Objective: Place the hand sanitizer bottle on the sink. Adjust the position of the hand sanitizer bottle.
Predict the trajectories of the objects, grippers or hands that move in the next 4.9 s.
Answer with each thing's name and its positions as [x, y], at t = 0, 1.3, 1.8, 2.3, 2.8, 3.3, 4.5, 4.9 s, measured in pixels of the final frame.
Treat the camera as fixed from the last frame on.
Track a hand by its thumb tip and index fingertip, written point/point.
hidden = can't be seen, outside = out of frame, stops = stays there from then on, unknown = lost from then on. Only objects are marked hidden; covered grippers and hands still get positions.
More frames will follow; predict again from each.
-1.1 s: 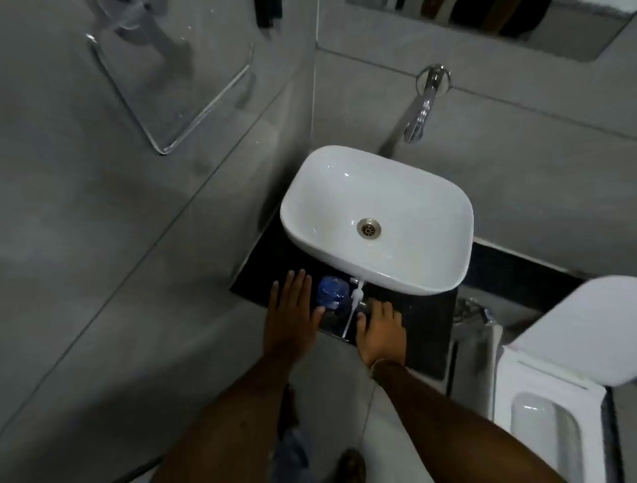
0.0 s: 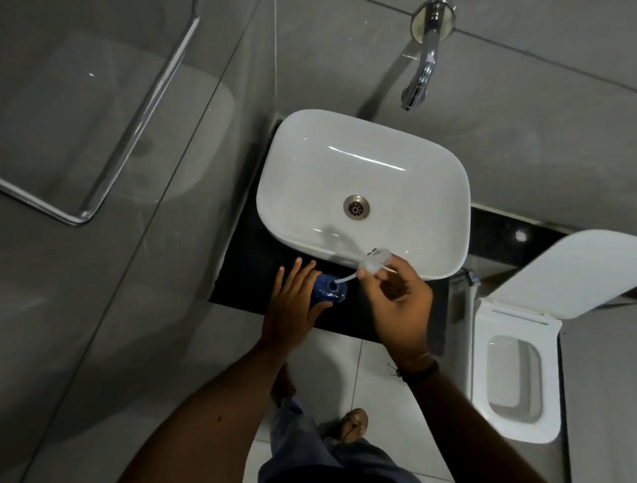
white pump cap with tube: [373, 262] [334, 285] stops
right hand: [364, 274]/[371, 255] [322, 301]/[332, 286] [321, 302]/[342, 283] [325, 303]/[346, 290] [311, 304]/[340, 286] [324, 300]/[332, 283] [328, 299]/[335, 281] [326, 309]/[339, 275]

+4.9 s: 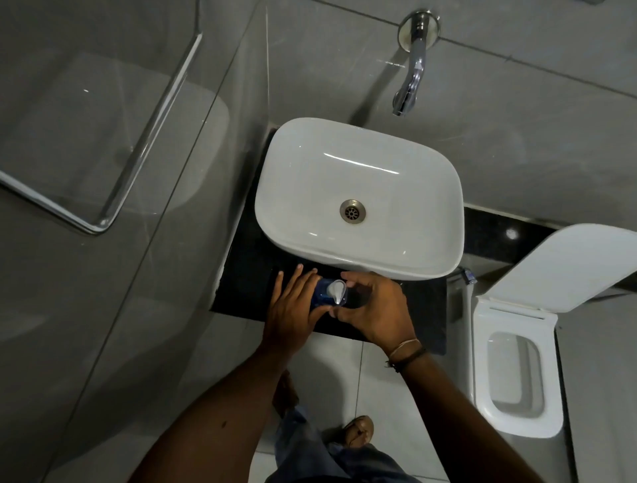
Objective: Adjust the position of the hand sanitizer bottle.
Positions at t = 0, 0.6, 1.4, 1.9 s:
blue hand sanitizer bottle: [327, 293] [316, 290] [256, 271] [256, 271]
white pump cap with tube: [336, 291] [322, 286] [257, 266] [257, 265]
left hand: [329, 302]/[314, 277] [316, 298]/[304, 274] [255, 274]/[243, 265] [257, 274]/[234, 261]
right hand: [329, 312]/[340, 279] [331, 310]/[333, 281] [273, 291]/[277, 264] [267, 297]/[276, 260]

